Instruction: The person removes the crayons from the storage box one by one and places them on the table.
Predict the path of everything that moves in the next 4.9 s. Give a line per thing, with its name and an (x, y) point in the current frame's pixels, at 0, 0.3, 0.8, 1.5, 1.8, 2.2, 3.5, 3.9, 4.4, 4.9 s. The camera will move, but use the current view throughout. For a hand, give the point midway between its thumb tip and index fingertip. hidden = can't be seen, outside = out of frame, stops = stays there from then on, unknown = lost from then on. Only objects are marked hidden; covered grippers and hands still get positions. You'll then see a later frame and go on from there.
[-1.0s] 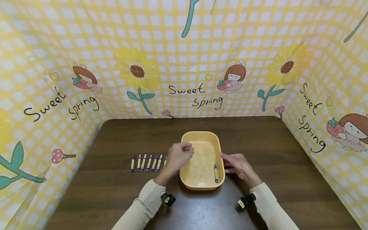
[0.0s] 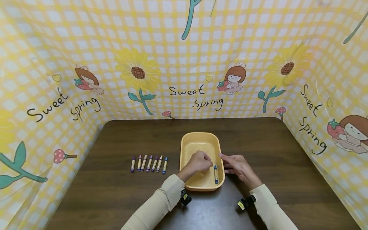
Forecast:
blue crayon: (216, 174) (216, 174) (216, 174) (216, 174) (216, 174) (216, 175) hidden (210, 173) (212, 168) (212, 167)
left hand: (205, 164) (204, 166) (208, 166) (213, 167) (211, 167) (210, 169) unknown

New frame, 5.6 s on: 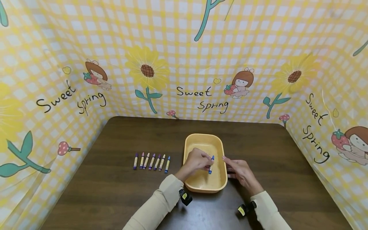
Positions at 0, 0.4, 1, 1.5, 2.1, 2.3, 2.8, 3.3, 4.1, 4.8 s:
blue crayon: (212, 165) (206, 161) (195, 156) (183, 154) (170, 153) (166, 152) (152, 151) (143, 152) (132, 157) (131, 160)
left hand: (206, 161) (201, 158) (191, 153) (178, 150) (165, 149) (160, 149) (147, 148) (138, 148) (129, 153) (127, 159)

